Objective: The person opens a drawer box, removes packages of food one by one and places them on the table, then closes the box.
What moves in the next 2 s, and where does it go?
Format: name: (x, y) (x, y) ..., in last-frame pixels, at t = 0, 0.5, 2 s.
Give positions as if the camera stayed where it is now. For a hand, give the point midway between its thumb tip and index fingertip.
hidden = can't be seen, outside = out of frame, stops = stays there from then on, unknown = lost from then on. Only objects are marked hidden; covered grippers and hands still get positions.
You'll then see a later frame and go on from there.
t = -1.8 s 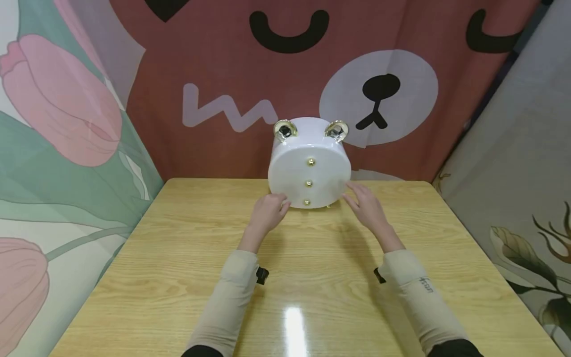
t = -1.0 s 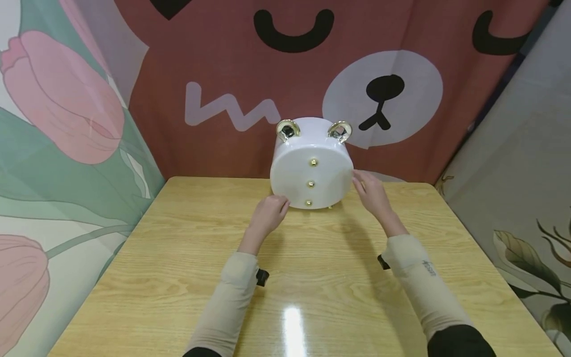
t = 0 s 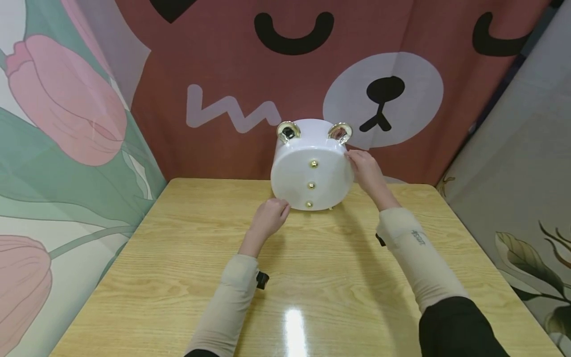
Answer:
right hand: (349, 156) (347, 152) (338, 147)

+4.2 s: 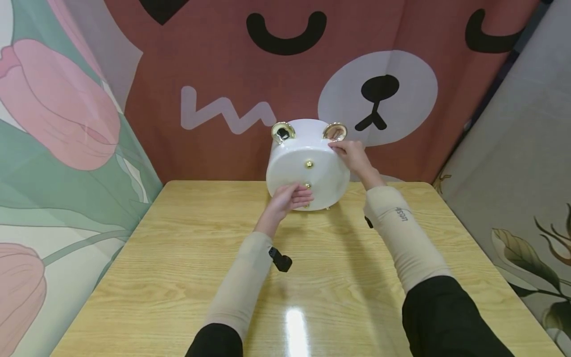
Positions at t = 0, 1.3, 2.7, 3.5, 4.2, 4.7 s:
left hand: (306, 186) (311, 165) (310, 162) (311, 165) (309, 174) (309, 178)

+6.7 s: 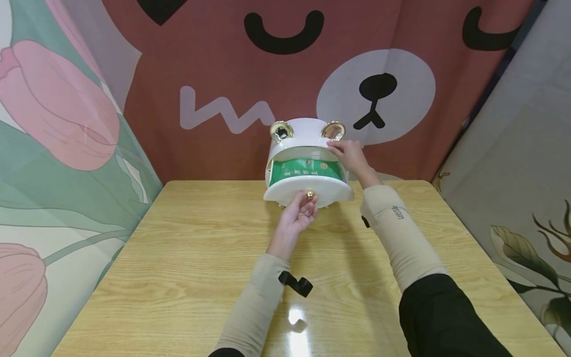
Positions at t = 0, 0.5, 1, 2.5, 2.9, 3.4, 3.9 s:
left hand: (310, 193) (311, 194) (311, 196) (297, 196) (299, 196) (301, 199) (293, 182)

